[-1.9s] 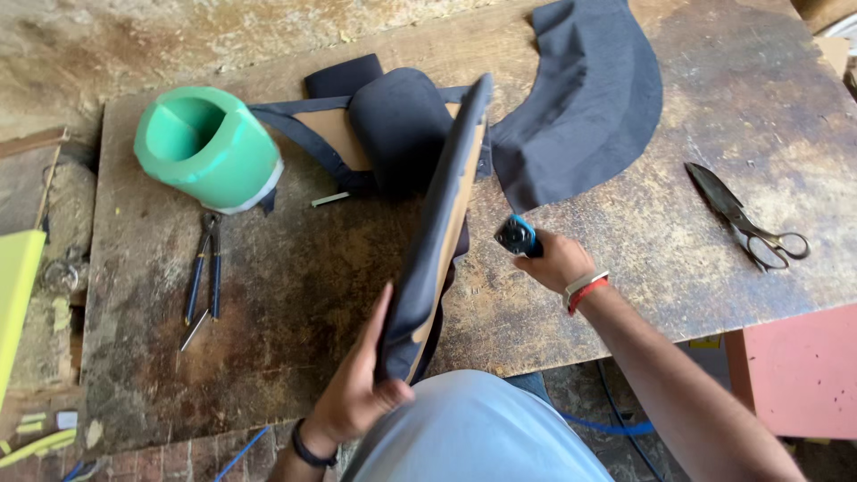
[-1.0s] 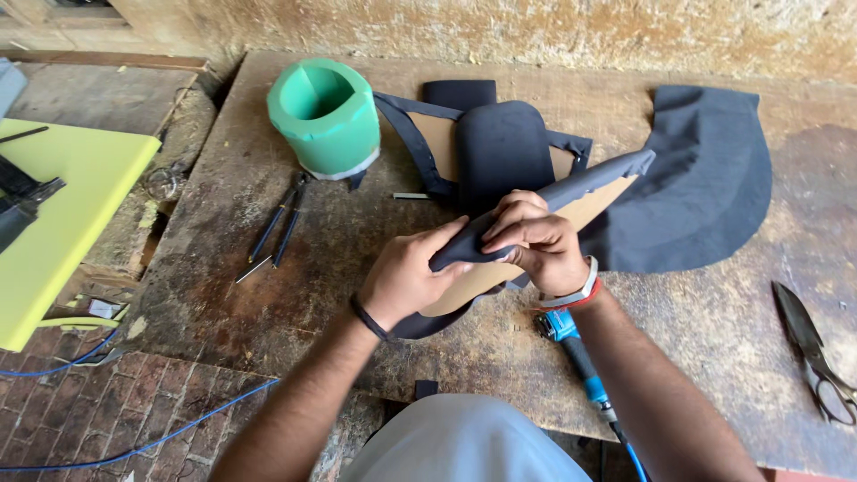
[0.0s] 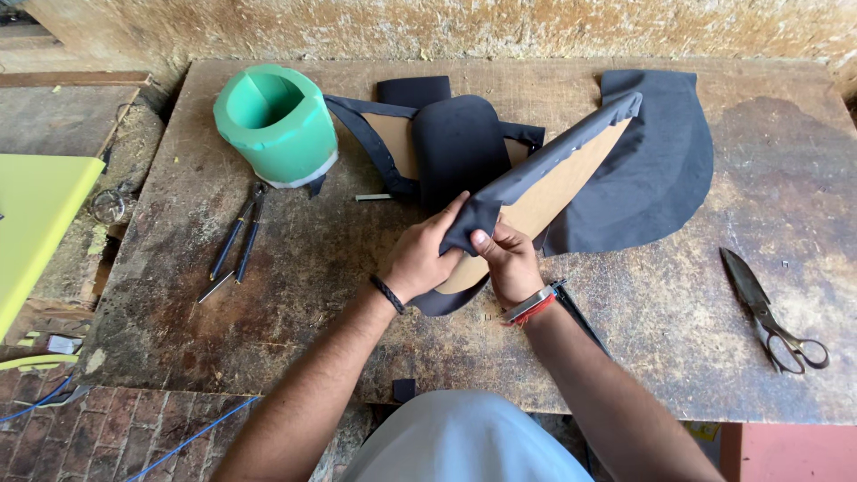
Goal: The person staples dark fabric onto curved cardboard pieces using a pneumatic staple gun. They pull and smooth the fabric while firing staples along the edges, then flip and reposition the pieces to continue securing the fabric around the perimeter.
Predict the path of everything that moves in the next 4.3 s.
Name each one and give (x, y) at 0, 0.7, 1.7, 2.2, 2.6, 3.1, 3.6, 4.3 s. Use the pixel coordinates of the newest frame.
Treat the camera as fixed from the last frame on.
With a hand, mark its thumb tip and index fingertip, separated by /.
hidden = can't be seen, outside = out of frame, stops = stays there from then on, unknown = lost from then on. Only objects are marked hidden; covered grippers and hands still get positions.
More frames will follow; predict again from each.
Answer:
curved board wrapped in dark fabric: (529, 201) (544, 183) (535, 187) (530, 186) (531, 188) (546, 175) (566, 162) (563, 184)
blue pneumatic staple gun: (569, 308) (569, 308) (539, 261) (522, 268) (580, 294) (600, 298) stops
left hand: (465, 247)/(466, 187) (484, 254)/(471, 200) (475, 255)/(460, 201) (468, 264)/(454, 203) (478, 260)/(466, 204) (488, 252)/(479, 199) (512, 250)/(490, 198) (509, 258)/(499, 209)
right hand: (476, 236)/(466, 233) (492, 245)/(491, 246) (522, 280)/(532, 261) (510, 293)/(524, 280) (550, 305)/(578, 288) (513, 215)/(500, 216) (523, 228)/(514, 229) (517, 229)/(516, 240)

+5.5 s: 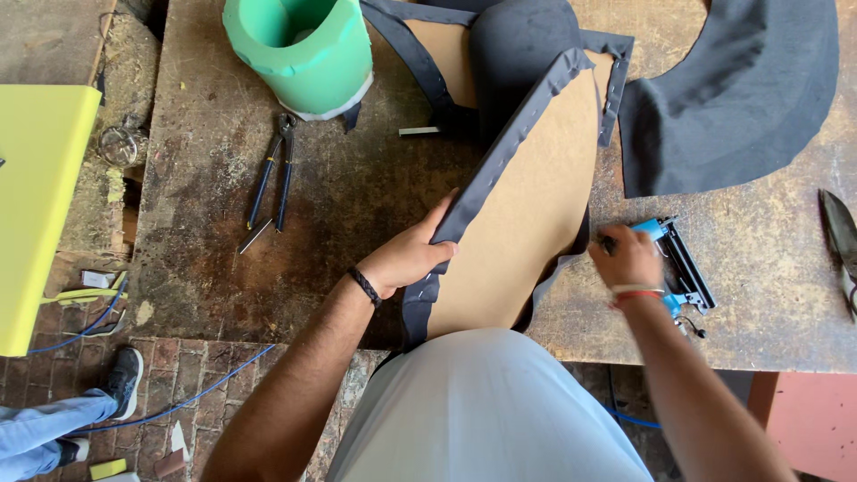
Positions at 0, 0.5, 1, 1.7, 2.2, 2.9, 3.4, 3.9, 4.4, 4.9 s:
curved board wrapped in dark fabric: (512, 221) (512, 223) (499, 250) (506, 192) (504, 191) (499, 246) (509, 270) (478, 179) (490, 278) (520, 262)
blue pneumatic staple gun: (667, 261) (649, 247) (513, 228) (477, 284) (459, 293) (688, 281) (709, 307) stops
left hand: (457, 249)/(455, 189) (458, 253)/(458, 187) (460, 252)/(463, 179) (441, 276)/(433, 232) (442, 280)/(428, 227) (408, 318)/(397, 298) (451, 249)/(446, 239) (407, 240)/(455, 235) (458, 246)/(481, 273) (574, 201)/(577, 164)
right hand: (581, 247)/(602, 227) (617, 254)/(644, 244) (520, 244)/(534, 252) (500, 298)/(514, 299) (496, 298)/(517, 301) (648, 289)/(695, 253) (564, 283)/(576, 278) (618, 192)/(615, 131) (511, 274)/(473, 258) (608, 157)/(593, 166)

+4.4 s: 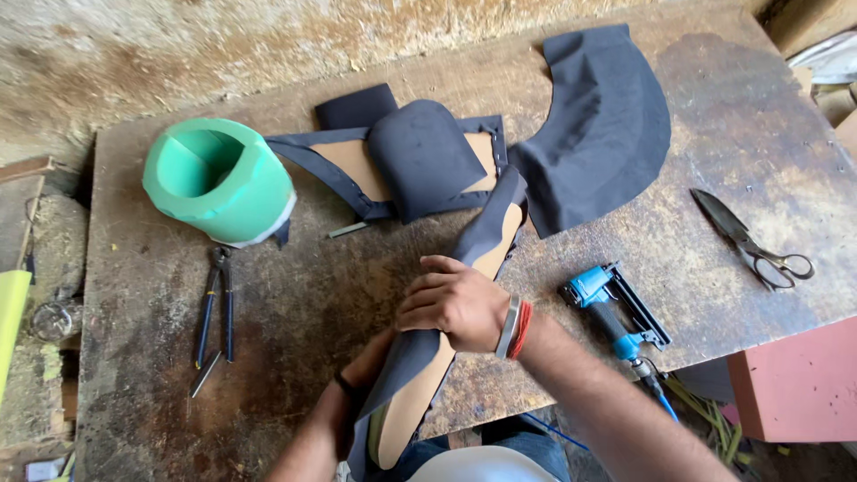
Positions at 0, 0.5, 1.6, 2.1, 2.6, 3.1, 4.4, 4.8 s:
curved board wrapped in dark fabric: (431, 337) (452, 315) (437, 318) (434, 327) (443, 330) (448, 332) (463, 336) (478, 343)
blue pneumatic staple gun: (613, 308) (613, 308) (606, 302) (541, 251) (537, 283) (561, 299) (531, 319) (526, 340)
left hand: (400, 316)/(432, 335) (471, 252)/(472, 219) (460, 253)/(456, 224) (456, 257)/(452, 232) (455, 284)/(449, 246) (434, 307)/(445, 254) (423, 374)/(416, 368) (491, 424)/(474, 437)
right hand: (438, 328)/(400, 324) (495, 208)/(489, 217) (574, 324)/(614, 281) (522, 275)/(534, 282) (520, 308)/(522, 301) (542, 320)/(559, 317) (526, 345)/(507, 304) (583, 394)/(593, 368)

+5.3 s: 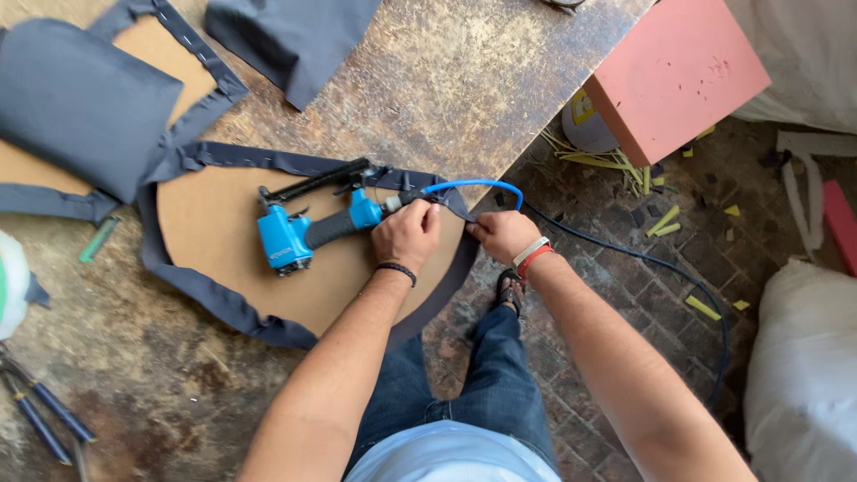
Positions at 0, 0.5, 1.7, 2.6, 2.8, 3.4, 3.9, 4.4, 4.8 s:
curved board wrapped in dark fabric: (301, 248) (294, 240) (300, 258) (282, 242) (278, 238) (275, 240) stops
blue pneumatic staple gun: (319, 218) (319, 218) (319, 218) (487, 244) (475, 258) (520, 238) (488, 228) (470, 220) (467, 224)
left hand: (437, 207)/(427, 215) (431, 214)/(421, 218) (455, 258)/(442, 268) (433, 241)/(416, 245) (425, 237)/(411, 240) (451, 237)/(428, 227) (429, 220)/(416, 225) (420, 215)/(408, 223) (410, 216)/(397, 220)
right hand: (468, 228)/(480, 234) (439, 226)/(450, 242) (467, 239)/(458, 230) (502, 270)/(510, 258) (492, 279)/(498, 266) (525, 265)/(534, 260) (502, 254)/(513, 245) (492, 241)/(502, 232) (487, 249)/(498, 235)

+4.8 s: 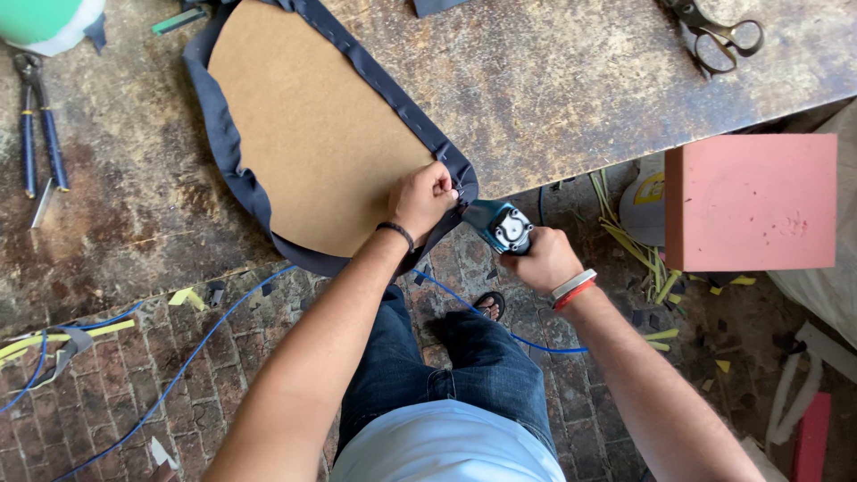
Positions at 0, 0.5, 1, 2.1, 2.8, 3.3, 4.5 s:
curved board wrapped in dark fabric: (325, 134) (327, 133) (387, 150) (294, 187) (288, 188) (288, 184) (291, 180)
blue pneumatic staple gun: (501, 228) (572, 128) (581, 139) (531, 165) (505, 229) (498, 202) (557, 102)
left hand: (456, 190)/(443, 186) (440, 243)/(425, 245) (527, 224)/(499, 220) (446, 175)/(435, 149) (446, 179)/(456, 159) (445, 176)/(442, 176) (429, 231)/(415, 237)
right hand: (504, 260)/(521, 255) (552, 159)/(564, 108) (567, 176)/(580, 141) (512, 188)/(543, 165) (489, 250)/(504, 251) (491, 226)/(511, 220) (530, 131)/(545, 76)

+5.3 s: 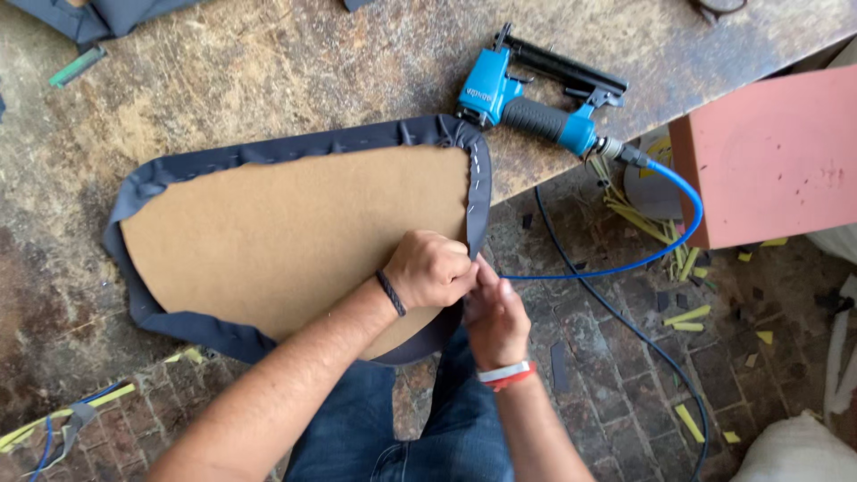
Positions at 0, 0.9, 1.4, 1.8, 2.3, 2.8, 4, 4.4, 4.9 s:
curved board wrapped in dark fabric: (305, 238) (241, 224) (242, 222) (239, 227) (237, 228) (238, 226) (273, 228) (230, 270) (222, 275)
blue pneumatic staple gun: (538, 104) (510, 190) (456, 233) (495, 208) (474, 189) (471, 206) (522, 109) (523, 101) (437, 242)
left hand: (475, 268)/(455, 276) (398, 220)/(381, 153) (391, 211)/(382, 157) (426, 197)/(414, 197) (406, 196)/(391, 162) (378, 185)/(372, 169) (453, 243)/(430, 258) (397, 216)/(380, 225) (368, 235)/(360, 189)
right hand: (508, 278)/(467, 246) (505, 221)/(521, 188) (468, 267)/(485, 258) (495, 242)/(513, 227) (485, 227)/(504, 214) (481, 243)/(502, 230) (489, 213)/(500, 196) (502, 146)/(526, 80) (456, 277)/(458, 251)

